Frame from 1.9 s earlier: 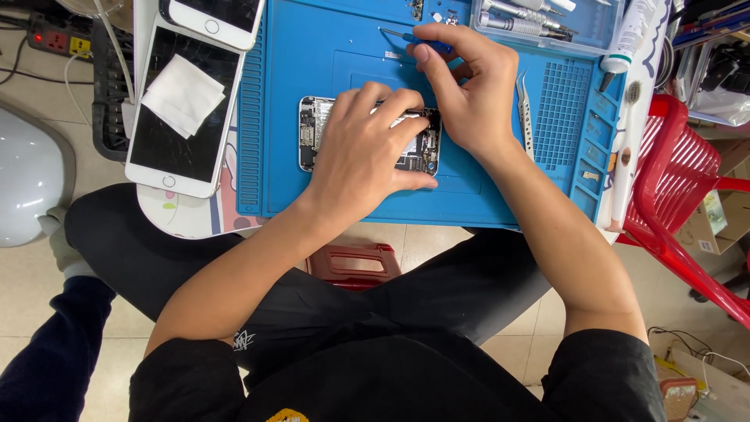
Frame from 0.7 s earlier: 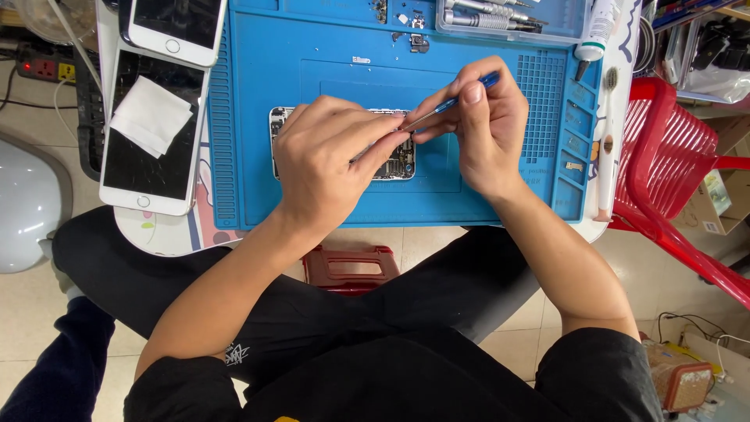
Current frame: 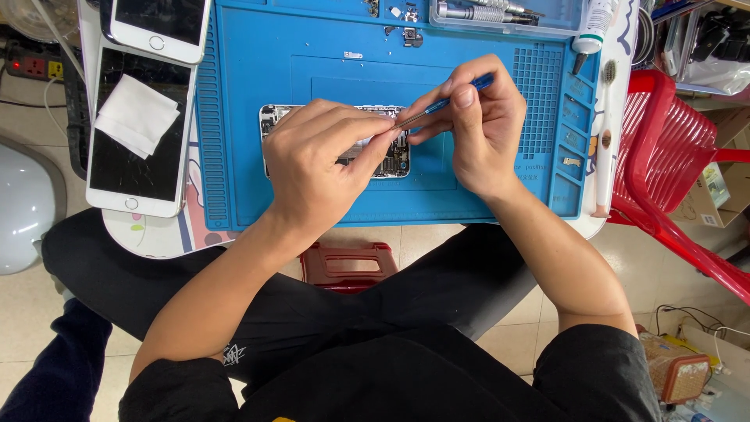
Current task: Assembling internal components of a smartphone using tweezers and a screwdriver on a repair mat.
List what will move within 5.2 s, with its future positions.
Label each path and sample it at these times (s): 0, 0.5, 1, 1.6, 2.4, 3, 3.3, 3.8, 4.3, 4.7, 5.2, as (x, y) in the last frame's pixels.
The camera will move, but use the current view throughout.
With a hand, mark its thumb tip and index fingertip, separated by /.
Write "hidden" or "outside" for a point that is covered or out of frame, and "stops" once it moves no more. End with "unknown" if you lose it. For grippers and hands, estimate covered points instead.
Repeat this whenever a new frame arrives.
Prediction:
blue precision screwdriver: (443, 103) (442, 104) (443, 103) (450, 104) (448, 108) (447, 109) (453, 105) (435, 109) (431, 111) (431, 112) (423, 105)
left hand: (393, 122)/(390, 125) (395, 122)/(390, 126) (396, 126)/(392, 126) (400, 131)/(394, 126) (404, 132)/(391, 129) (399, 129)/(393, 130) (403, 128)/(389, 118) (403, 159)/(381, 128) stops
right hand: (460, 86)/(447, 90) (456, 86)/(446, 92) (459, 88)/(448, 92) (467, 87)/(458, 94) (465, 93)/(453, 96) (464, 94)/(453, 96) (470, 90)/(460, 94) (427, 104)/(427, 106) (422, 107)/(420, 107) (415, 108)/(418, 110) (398, 99)/(405, 80)

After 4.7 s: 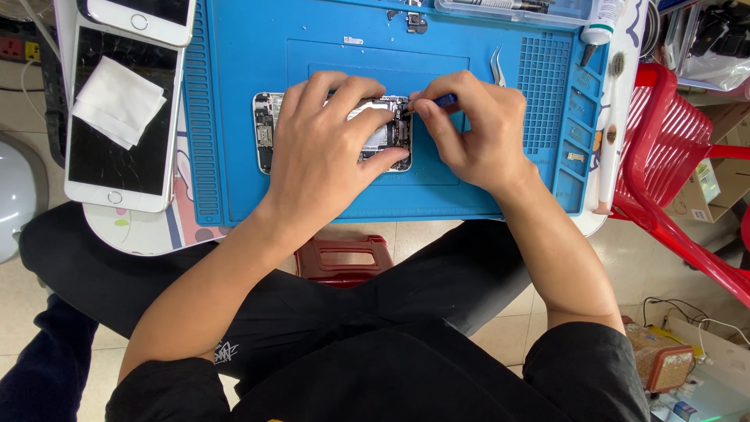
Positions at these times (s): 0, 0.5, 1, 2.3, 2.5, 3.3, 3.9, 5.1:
blue precision screwdriver: (438, 103) (431, 96) (430, 93) (430, 99) (436, 92) (434, 100) (430, 102) (456, 102)
left hand: (406, 154)/(385, 119) (406, 151)/(384, 120) (407, 151)/(386, 115) (407, 152)/(384, 119) (407, 151)/(389, 118) (407, 151)/(391, 117) (407, 151)/(390, 119) (376, 179)/(389, 104)
right hand: (422, 99)/(425, 102) (405, 89)/(413, 69) (439, 93)/(416, 63) (425, 80)/(419, 77) (433, 90)/(419, 67) (431, 72)/(424, 67) (432, 74)/(422, 73) (434, 89)/(444, 94)

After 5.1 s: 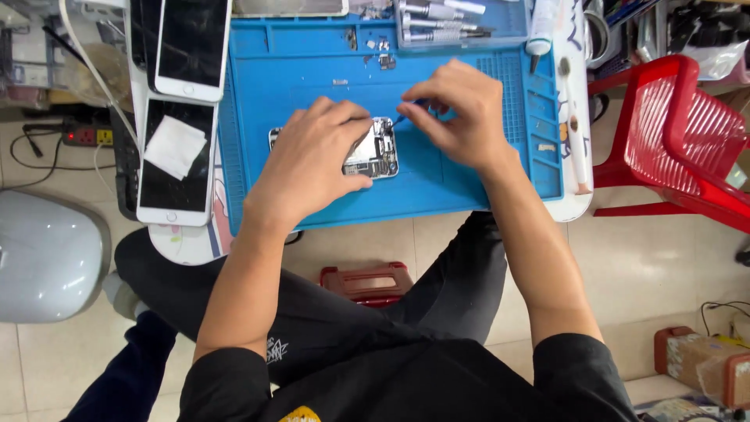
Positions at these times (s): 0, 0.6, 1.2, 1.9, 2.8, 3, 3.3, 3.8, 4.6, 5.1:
opened smartphone chassis: (334, 151) (334, 149) (333, 151) (378, 140) (390, 144) stops
left hand: (369, 181)/(371, 120) (371, 178)/(379, 119) (376, 178)/(366, 145) (356, 133)/(369, 103) (366, 138)/(369, 138) (367, 136)/(367, 137) (383, 137)/(373, 116) (385, 138)/(372, 115) (386, 138)/(381, 95) (396, 128)/(392, 90)
right hand: (398, 99)/(408, 102) outside outside (451, 5)/(450, 14) (401, 97)/(403, 102) (403, 90)/(405, 95) (398, 86)/(404, 92) (393, 87)/(404, 95) (408, 97)/(408, 99) (411, 97)/(410, 98)

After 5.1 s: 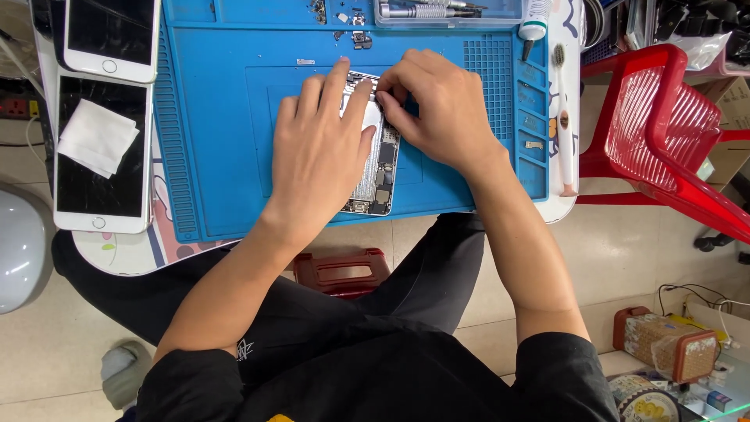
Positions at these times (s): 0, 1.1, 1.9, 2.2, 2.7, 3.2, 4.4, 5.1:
left hand: (370, 125)/(365, 81) (352, 116)/(367, 86) (365, 113)/(364, 87) (365, 113)/(364, 92) (361, 111)/(368, 90) (353, 117)/(368, 91) (356, 124)/(369, 93) (367, 118)/(372, 92)
right hand: (387, 91)/(386, 93) (383, 91)/(381, 92) (387, 89)/(383, 91) (388, 88)/(382, 92) (386, 88)/(382, 93) (384, 88)/(384, 92) (406, 80)/(399, 83) (390, 95)/(384, 93)

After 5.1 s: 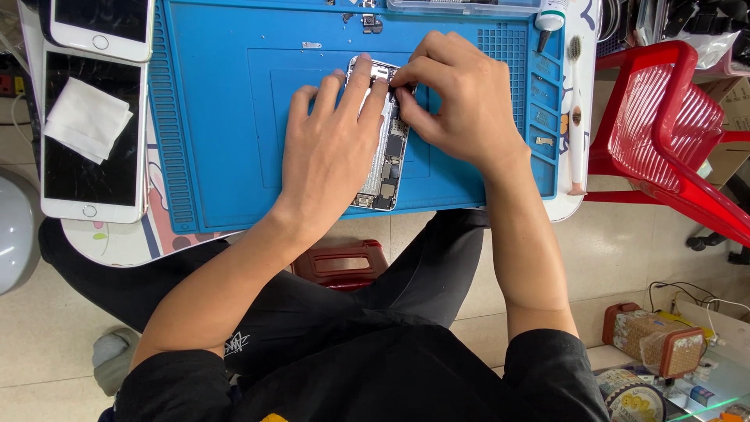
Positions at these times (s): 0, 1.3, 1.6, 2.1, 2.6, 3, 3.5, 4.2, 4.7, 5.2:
curved metal tweezers: hidden hidden (464, 90) (461, 77) (467, 56) (458, 41) (446, 75) stops
right hand: (400, 84)/(394, 82) (412, 82)/(399, 78) (430, 65)/(421, 64) (445, 69)/(465, 69) (474, 48)/(452, 28) (447, 48)/(452, 23) (420, 74)/(420, 68) stops

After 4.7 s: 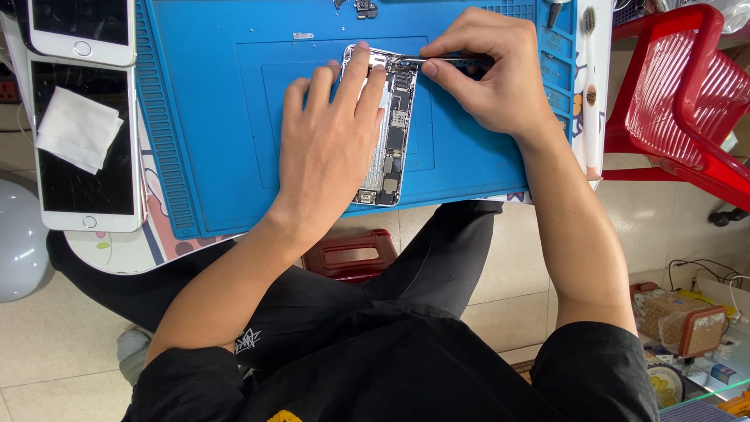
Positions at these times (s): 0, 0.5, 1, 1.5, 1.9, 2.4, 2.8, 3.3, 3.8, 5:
left hand: (377, 107)/(378, 69) (378, 106)/(378, 69) (377, 105)/(380, 70) (368, 102)/(382, 70) (361, 105)/(382, 70) stops

